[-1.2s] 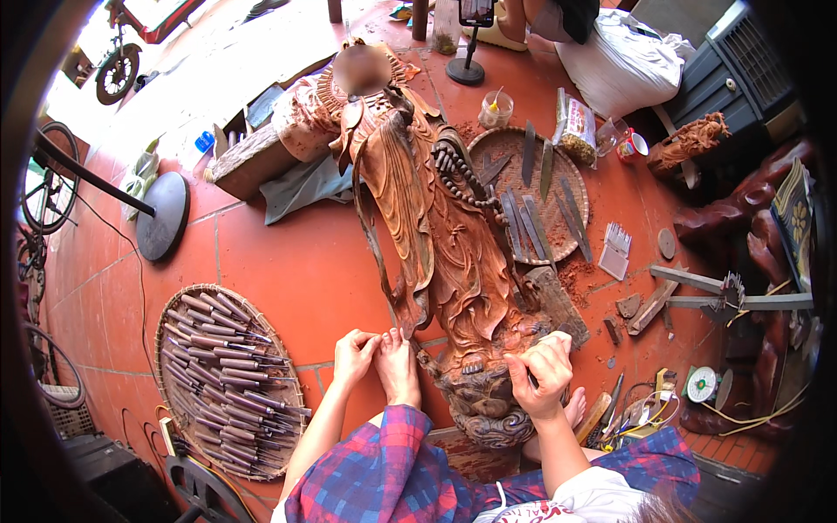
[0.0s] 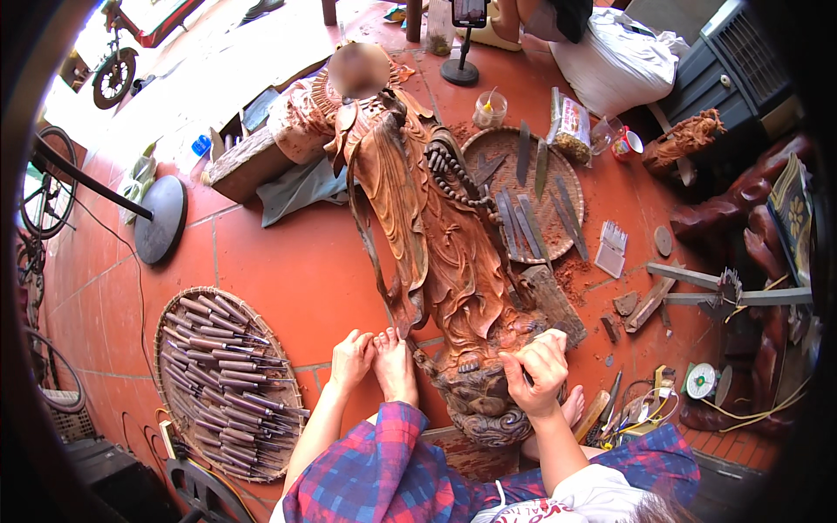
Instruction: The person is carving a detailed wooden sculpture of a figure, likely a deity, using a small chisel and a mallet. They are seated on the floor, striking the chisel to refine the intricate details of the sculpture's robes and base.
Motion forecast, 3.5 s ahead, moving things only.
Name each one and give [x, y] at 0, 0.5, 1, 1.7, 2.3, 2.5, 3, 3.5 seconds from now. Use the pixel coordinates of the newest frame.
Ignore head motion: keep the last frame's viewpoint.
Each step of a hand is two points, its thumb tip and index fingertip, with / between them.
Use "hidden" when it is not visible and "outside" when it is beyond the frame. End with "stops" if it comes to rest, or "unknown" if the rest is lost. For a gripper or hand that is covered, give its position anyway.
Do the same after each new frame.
small flat steel carving blade: [528, 377] [529, 377] [529, 376] [474, 343] [462, 338] [460, 324] stops
left hand: [372, 342]/[371, 337] [371, 340]/[370, 336] [372, 345]/[373, 337] [440, 365]/[444, 344] [446, 353]/[453, 339] [442, 348]/[450, 328] [442, 358]/[453, 335] [448, 358]/[453, 332]
right hand: [498, 354]/[511, 362] [499, 353]/[512, 361] [501, 354]/[512, 361] [438, 432]/[468, 410] [410, 422]/[440, 405] [413, 415]/[443, 397] [415, 412]/[439, 400] [397, 415]/[424, 398]

